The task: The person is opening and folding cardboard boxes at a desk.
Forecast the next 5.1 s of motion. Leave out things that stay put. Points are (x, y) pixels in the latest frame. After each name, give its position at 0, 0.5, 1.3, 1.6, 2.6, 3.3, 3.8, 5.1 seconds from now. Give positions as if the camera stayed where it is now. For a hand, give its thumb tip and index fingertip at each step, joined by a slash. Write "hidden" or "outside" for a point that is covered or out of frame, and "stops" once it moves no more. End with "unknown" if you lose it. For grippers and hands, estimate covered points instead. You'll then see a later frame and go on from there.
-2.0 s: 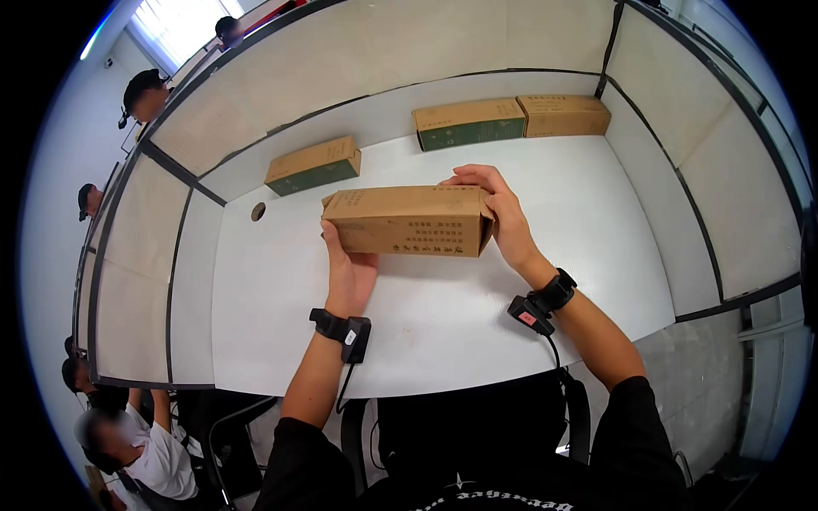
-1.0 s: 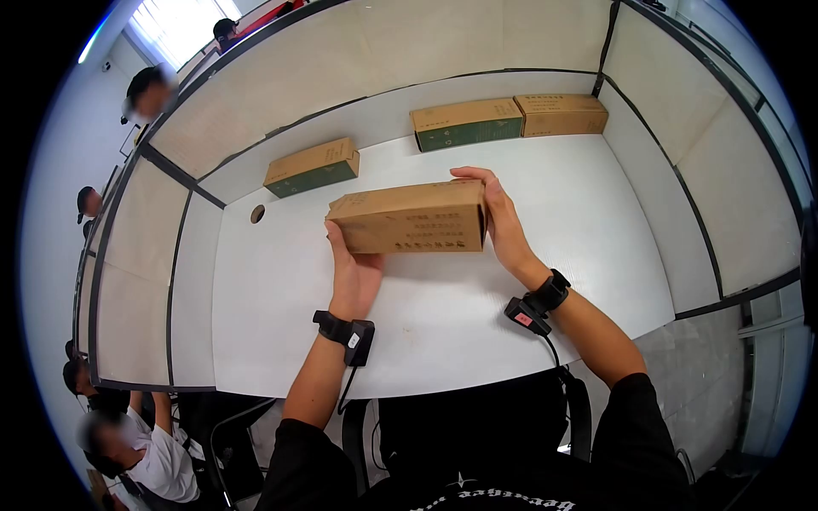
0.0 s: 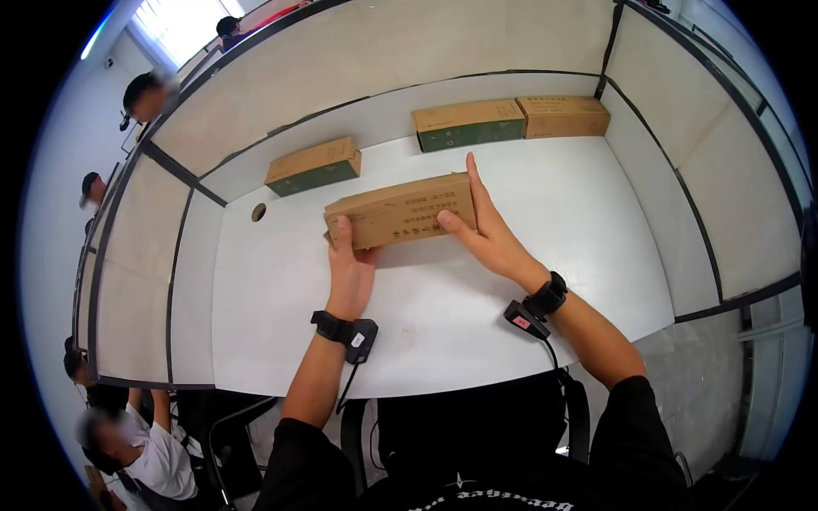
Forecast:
brown and green cardboard box: (400, 211) (413, 202) (412, 209) (414, 199) (414, 191) (413, 188) (425, 186) (411, 188)
left hand: (338, 217)/(353, 204) (367, 231)/(346, 193) (394, 266)/(387, 196) (407, 257)/(407, 204) (404, 252)/(408, 213) (388, 232)/(389, 225) (398, 237)/(388, 238) (394, 237)/(388, 236)
right hand: (442, 216)/(472, 157) (470, 197)/(483, 168) (435, 227)/(439, 179) (423, 253)/(433, 191) (432, 256)/(435, 190) (431, 245)/(427, 190) (435, 246)/(435, 229) (429, 249)/(452, 179)

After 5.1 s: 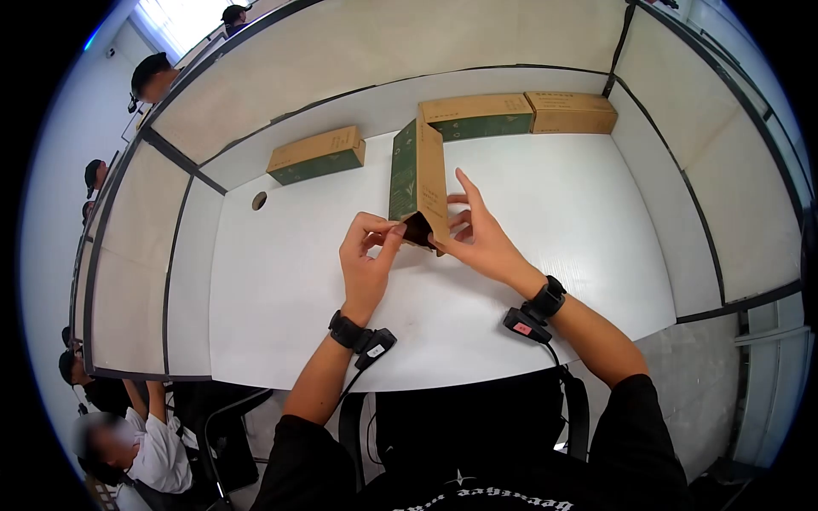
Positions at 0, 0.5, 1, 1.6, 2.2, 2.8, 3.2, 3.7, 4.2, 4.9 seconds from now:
brown and green cardboard box: (418, 179) (417, 180) (420, 184) (426, 185) (420, 191) (417, 197) (412, 199) (412, 199) (415, 201) (398, 204)
left hand: (399, 228)/(393, 227) (409, 236)/(394, 195) (399, 225)/(387, 183) (415, 237)/(392, 183) (404, 231)/(402, 195) (420, 252)/(415, 221) (419, 250)/(414, 224) (411, 245)/(413, 225) (433, 266)/(424, 219) (396, 223)/(367, 186)
right hand: (434, 241)/(459, 171) (448, 236)/(438, 185) (436, 243)/(425, 191) (432, 237)/(441, 176) (433, 241)/(435, 181) (438, 242)/(432, 185) (437, 251)/(425, 190) (430, 248)/(424, 193) (444, 226)/(430, 191) (433, 270)/(427, 192)

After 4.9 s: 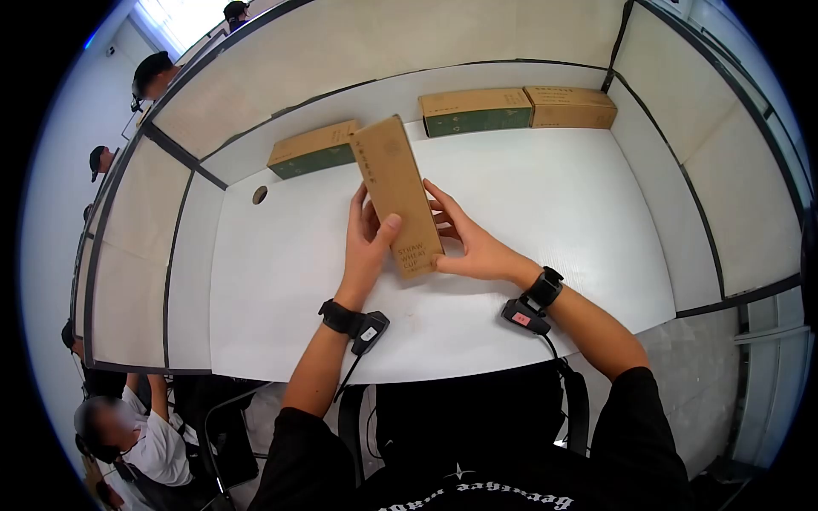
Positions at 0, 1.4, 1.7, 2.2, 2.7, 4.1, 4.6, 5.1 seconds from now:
brown and green cardboard box: (396, 195) (426, 193) (426, 199) (430, 203) stops
left hand: (394, 214)/(366, 178) (360, 200)/(362, 178) (353, 201)/(365, 186) (349, 199)/(362, 180) (328, 197)/(344, 179) (352, 195)/(360, 188) (360, 197)/(370, 173) (356, 197)/(364, 171)
right hand: (431, 260)/(425, 184) (471, 169)/(483, 158) (469, 171)/(474, 164) (472, 168)/(472, 167) stops

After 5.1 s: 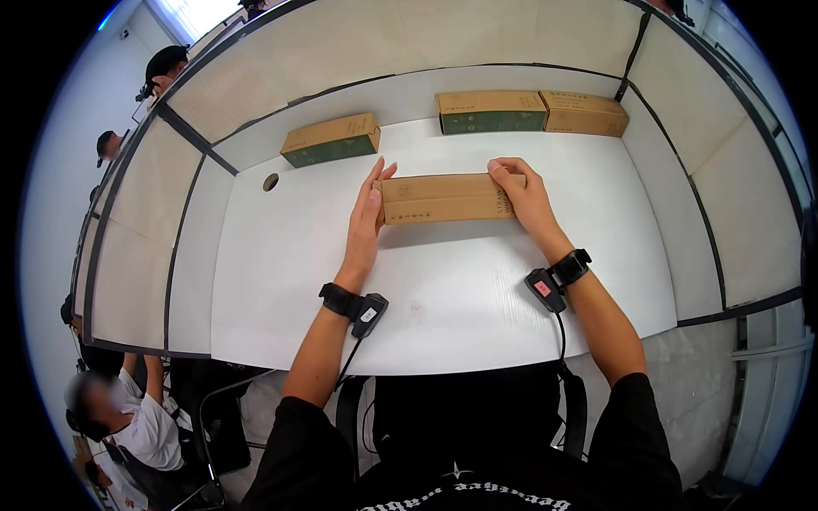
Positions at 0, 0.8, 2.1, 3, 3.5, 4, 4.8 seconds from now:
left hand: (373, 187)/(380, 162) (378, 194)/(382, 158) (366, 197)/(378, 207) (373, 202)/(376, 200) (372, 200)/(376, 190) (380, 196)/(379, 159) (348, 189)/(346, 180)
right hand: (491, 166)/(490, 168) (496, 161)/(493, 165) (492, 164)/(487, 172) (492, 166)/(487, 173) (492, 166)/(487, 173) (495, 163)/(489, 171) (488, 171)/(508, 164)

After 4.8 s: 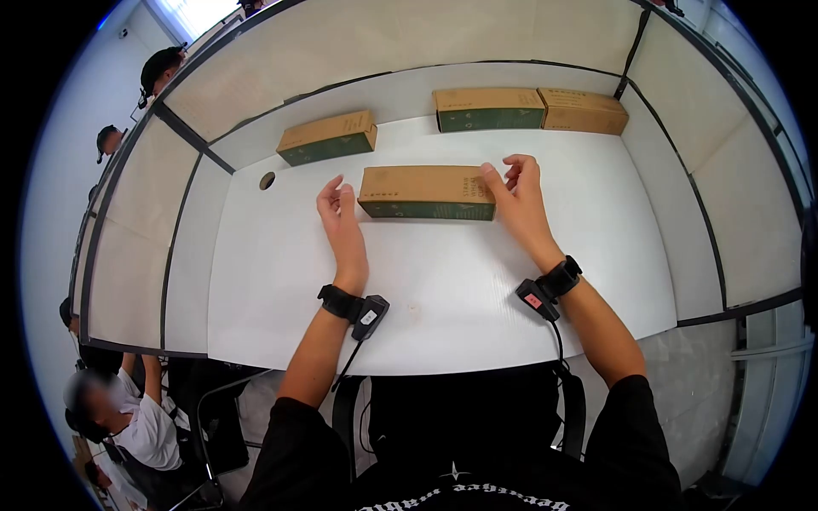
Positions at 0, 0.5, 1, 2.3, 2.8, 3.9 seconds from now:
brown and green cardboard box: (427, 192) (241, 205) stops
brown and green cardboard box: (327, 138) (327, 138) (327, 138) (332, 137) (390, 136) (404, 174)
left hand: (343, 187)/(342, 178) (425, 218)/(440, 213) (344, 187)/(348, 173) (298, 145)/(263, 154) (364, 166)/(325, 130) (330, 177)/(344, 165)
right hand: (485, 169)/(505, 162) (455, 198)/(442, 200) (467, 194)/(458, 200) (476, 187)/(467, 190) (490, 180)/(480, 173) (475, 168)/(480, 155)

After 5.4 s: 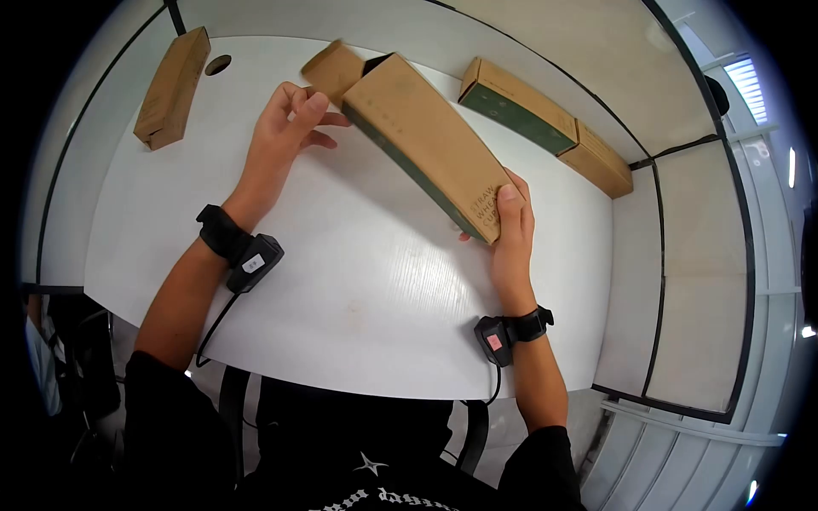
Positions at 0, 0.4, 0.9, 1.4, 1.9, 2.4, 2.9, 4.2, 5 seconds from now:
brown and green cardboard box: (426, 144) (393, 148) (391, 140) (393, 145) (392, 148) (389, 162) (372, 157) (386, 259) (383, 139)
left hand: (311, 92)/(324, 93) (350, 112)/(348, 97) (346, 102)/(354, 101) (346, 102)/(349, 97) (343, 102)/(351, 94) (353, 114)/(342, 95) (340, 127)/(343, 95) (370, 260)/(388, 235) (326, 95)/(344, 89)
right hand: (506, 183)/(490, 168) (439, 230)/(451, 168) (443, 228)/(443, 173) (432, 225)/(444, 177) (440, 224)/(442, 179) (398, 265)/(434, 175) (426, 249)/(436, 175) (475, 199)/(460, 180) (466, 269)/(453, 180)

